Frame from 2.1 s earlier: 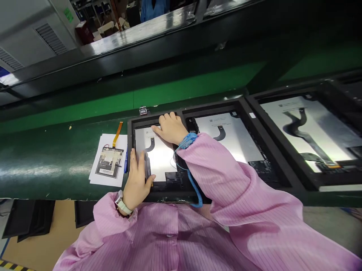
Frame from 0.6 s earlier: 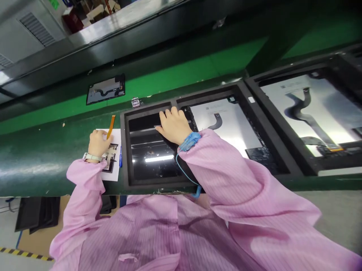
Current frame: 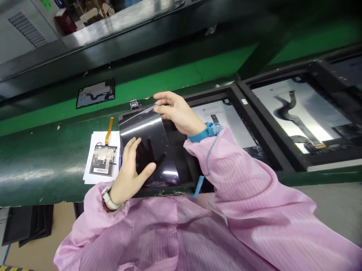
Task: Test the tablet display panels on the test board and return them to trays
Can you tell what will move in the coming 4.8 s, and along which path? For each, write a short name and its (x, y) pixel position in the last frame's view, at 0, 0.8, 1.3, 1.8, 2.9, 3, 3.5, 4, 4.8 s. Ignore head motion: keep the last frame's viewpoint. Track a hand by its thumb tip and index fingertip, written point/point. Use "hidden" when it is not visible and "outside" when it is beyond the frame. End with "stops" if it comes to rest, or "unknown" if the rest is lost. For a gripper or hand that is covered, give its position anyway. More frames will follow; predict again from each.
tablet display panel: (148, 147) (133, 145) (147, 144) (151, 147) stops
blue pen: (120, 158) (120, 158) (120, 158) (120, 158) (173, 181) (172, 181) (178, 170) (178, 169) (161, 185)
left hand: (151, 162)/(141, 138) (114, 148)/(116, 139) (127, 141)/(127, 127) (117, 153)/(116, 153) (150, 190)/(156, 206) (146, 194)/(150, 212) (139, 182)/(146, 177) (141, 182)/(147, 178) (139, 194)/(136, 177)
right hand: (155, 110)/(152, 99) (153, 121)/(153, 113) (162, 134)/(159, 116) (163, 135)/(165, 128) (159, 173)/(156, 190) (179, 162)/(175, 180) (161, 167)/(164, 171) (162, 165)/(166, 171) (146, 194)/(148, 194)

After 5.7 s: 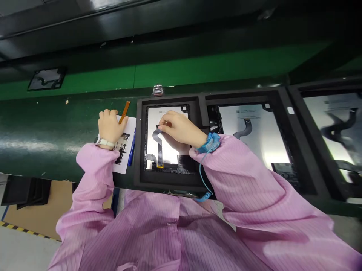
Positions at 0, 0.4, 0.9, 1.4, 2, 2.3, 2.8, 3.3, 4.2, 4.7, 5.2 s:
tablet display panel: (168, 141) (168, 141) (168, 141) (168, 141) (168, 141) (168, 141) (168, 141) (168, 141) (169, 137) (165, 129) (130, 132)
orange ribbon cable of test board: (124, 112) (131, 113) (124, 111) (136, 132) (137, 135) (136, 135) (136, 134) (124, 131) (124, 131) (124, 131) hidden
left hand: (125, 119)/(119, 117) (123, 123)/(121, 111) (126, 113)/(127, 117) (140, 131)/(137, 136) (142, 135)/(141, 140) (144, 136)/(141, 140) (147, 135)/(141, 138) (122, 163)/(123, 155) (140, 167)/(143, 151) (147, 161)/(149, 153) (124, 127)/(122, 109)
right hand: (161, 127)/(160, 130) (148, 129)/(155, 136) (151, 130)/(148, 137) (146, 133)/(152, 141) (147, 135)/(149, 140) (146, 136)/(149, 141) (143, 138)/(147, 142) (188, 157)/(188, 139) (186, 155)/(191, 139) (185, 157)/(189, 127) (129, 166)/(131, 140)

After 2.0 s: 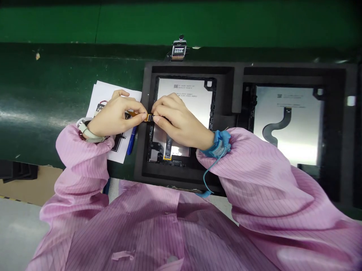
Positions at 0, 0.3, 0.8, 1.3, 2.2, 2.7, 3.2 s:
tablet display panel: (181, 122) (181, 122) (181, 122) (181, 122) (183, 121) (191, 110) (135, 112)
orange ribbon cable of test board: (139, 116) (138, 115) (137, 113) (122, 108) (122, 108) (122, 108) hidden
left hand: (145, 116)/(143, 122) (148, 117)/(143, 122) (153, 116)/(144, 120) (117, 149)/(118, 139) (141, 158)/(147, 139) (157, 156)/(156, 142) (126, 101)/(121, 67)
right hand: (153, 117)/(154, 123) (152, 117)/(153, 125) (148, 120)/(151, 126) (210, 152)/(212, 126) (201, 146)/(210, 125) (226, 160)/(233, 110) (132, 166)/(133, 124)

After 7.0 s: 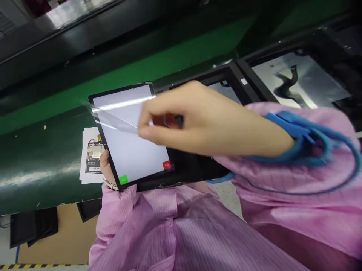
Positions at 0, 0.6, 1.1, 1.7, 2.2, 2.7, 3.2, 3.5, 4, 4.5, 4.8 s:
tablet display panel: (133, 137) (135, 138) (136, 135) (137, 131) (140, 129) (139, 133) (133, 138) (129, 139) (140, 139) (144, 139) (147, 140)
clear protective film: (120, 117) (109, 133) (107, 133) (127, 138) (159, 132) (137, 131) (131, 136) (127, 137) hidden hidden hidden
right hand: (143, 127)/(152, 142) (96, 81)/(95, 86) (98, 79)/(100, 83) (149, 116)/(133, 118) (172, 103)/(196, 92) (141, 100)/(131, 72) (129, 147)/(120, 143) (136, 133)/(134, 113) (140, 128)/(125, 108) (145, 132)/(128, 114) (146, 131)/(132, 113)

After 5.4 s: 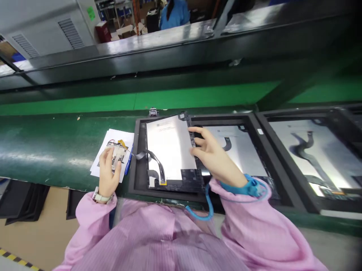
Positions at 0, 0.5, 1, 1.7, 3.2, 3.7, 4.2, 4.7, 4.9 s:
tablet display panel: (171, 154) (164, 157) (163, 155) (165, 157) hidden (119, 91) stops
tablet display panel: (235, 153) (235, 153) (235, 153) (235, 153) (230, 153) (233, 152) (245, 151) (271, 137) (248, 132)
orange ribbon cable of test board: (122, 144) (133, 153) (133, 153) (124, 127) stops
left hand: (119, 162)/(115, 148) (132, 149)/(130, 156) (132, 150)/(133, 157) (132, 153)/(122, 137) unknown
right hand: (190, 150)/(187, 130) (171, 148)/(170, 139) (138, 154)/(137, 157) (158, 130)/(160, 130) (239, 166)/(252, 161) (221, 167)/(248, 156) (229, 169)/(230, 144) (280, 175)/(277, 162) (259, 182)/(257, 154)

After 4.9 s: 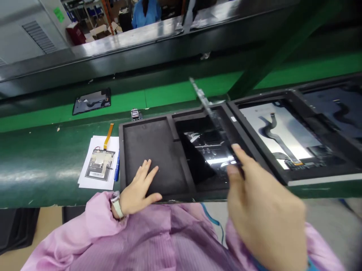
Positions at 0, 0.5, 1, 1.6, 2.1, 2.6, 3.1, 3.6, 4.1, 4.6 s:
tablet display panel: (216, 126) (140, 152) (153, 154) (147, 155) stops
orange ribbon cable of test board: (109, 135) (109, 135) (109, 135) (106, 133) (109, 131) (117, 140) (127, 149) (128, 153) stops
left hand: (163, 197)/(159, 167) (127, 149)/(129, 144) (129, 148)/(125, 139) (109, 139)/(108, 137) (109, 131)/(111, 133) (115, 136)/(116, 143) (124, 150)/(123, 152) (127, 153)/(125, 155) stops
right hand: (232, 171)/(227, 145) (134, 188)/(136, 165) (168, 152)/(167, 132) (152, 152)/(152, 138) (142, 162)/(136, 144) (135, 145)/(134, 153) (133, 150)/(137, 156) (132, 153)/(135, 159) stops

